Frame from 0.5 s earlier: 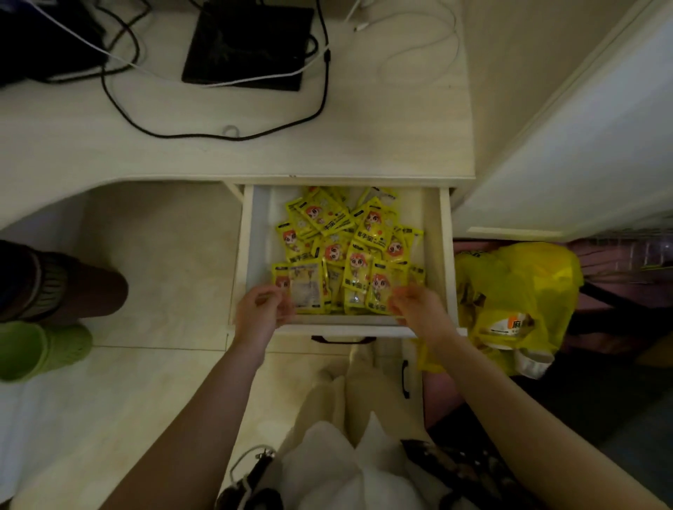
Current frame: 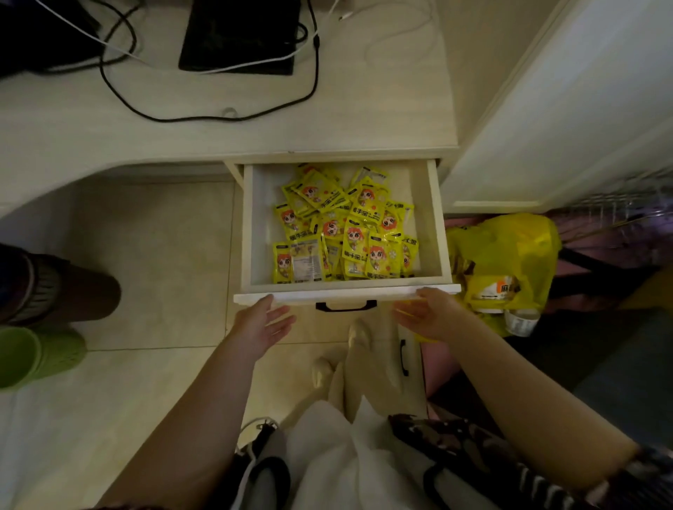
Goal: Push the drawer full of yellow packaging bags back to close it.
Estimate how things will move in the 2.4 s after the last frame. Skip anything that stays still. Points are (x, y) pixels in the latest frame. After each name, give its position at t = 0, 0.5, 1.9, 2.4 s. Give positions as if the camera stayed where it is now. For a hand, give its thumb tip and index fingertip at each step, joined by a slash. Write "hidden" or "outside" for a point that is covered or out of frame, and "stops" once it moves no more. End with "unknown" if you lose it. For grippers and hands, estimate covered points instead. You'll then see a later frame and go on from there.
white drawer with black handle, full of yellow packets: (345, 233) (341, 233) (341, 170) (340, 166)
left hand: (277, 297)/(279, 303) (285, 289)/(284, 293) (290, 178)/(287, 171) (295, 178)/(273, 171)
right hand: (411, 293)/(405, 299) (414, 279)/(412, 285) (409, 175)/(403, 175) (400, 168)/(397, 165)

